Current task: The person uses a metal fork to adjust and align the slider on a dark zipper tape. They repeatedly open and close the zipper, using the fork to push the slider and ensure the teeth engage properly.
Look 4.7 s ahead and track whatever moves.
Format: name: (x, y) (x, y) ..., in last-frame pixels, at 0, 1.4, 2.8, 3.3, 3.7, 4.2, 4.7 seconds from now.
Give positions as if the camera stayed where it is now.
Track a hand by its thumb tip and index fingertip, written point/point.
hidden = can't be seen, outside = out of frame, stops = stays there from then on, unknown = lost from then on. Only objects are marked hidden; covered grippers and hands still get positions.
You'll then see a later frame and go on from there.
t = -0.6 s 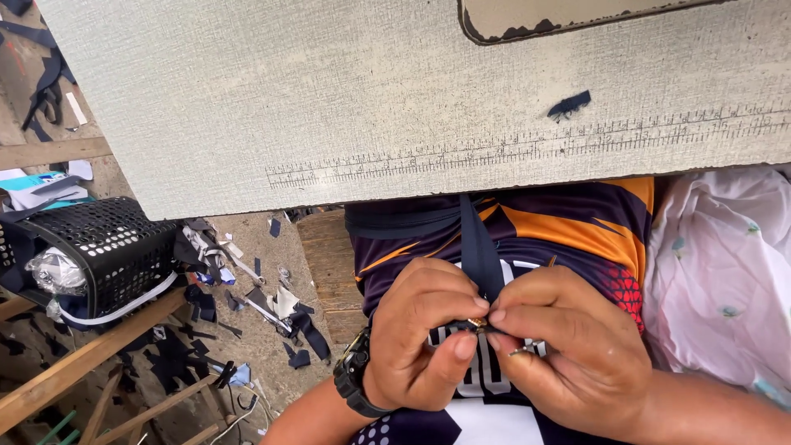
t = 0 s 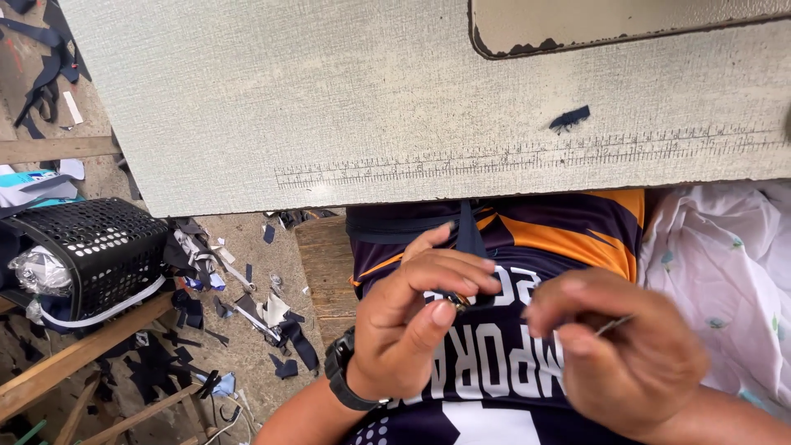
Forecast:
dark zipper tape with gold slider: (466, 247) (441, 248) (441, 230) (441, 237) (446, 252) (432, 266) (409, 222)
metal fork: (611, 326) (592, 228) (496, 258) (497, 259) (502, 277) (486, 290) (701, 48)
left hand: (450, 308)/(471, 295) (426, 265)/(425, 236) (431, 252)/(429, 220) (451, 262)/(450, 228) (451, 274)/(484, 246) (437, 285)/(451, 291) (411, 236)/(447, 248)
right hand: (567, 328)/(564, 290) (597, 186)/(579, 213) (495, 275)/(486, 262) (496, 276)/(499, 268) (492, 288)/(497, 275) (491, 302)/(494, 282) (664, 36)/(649, 14)

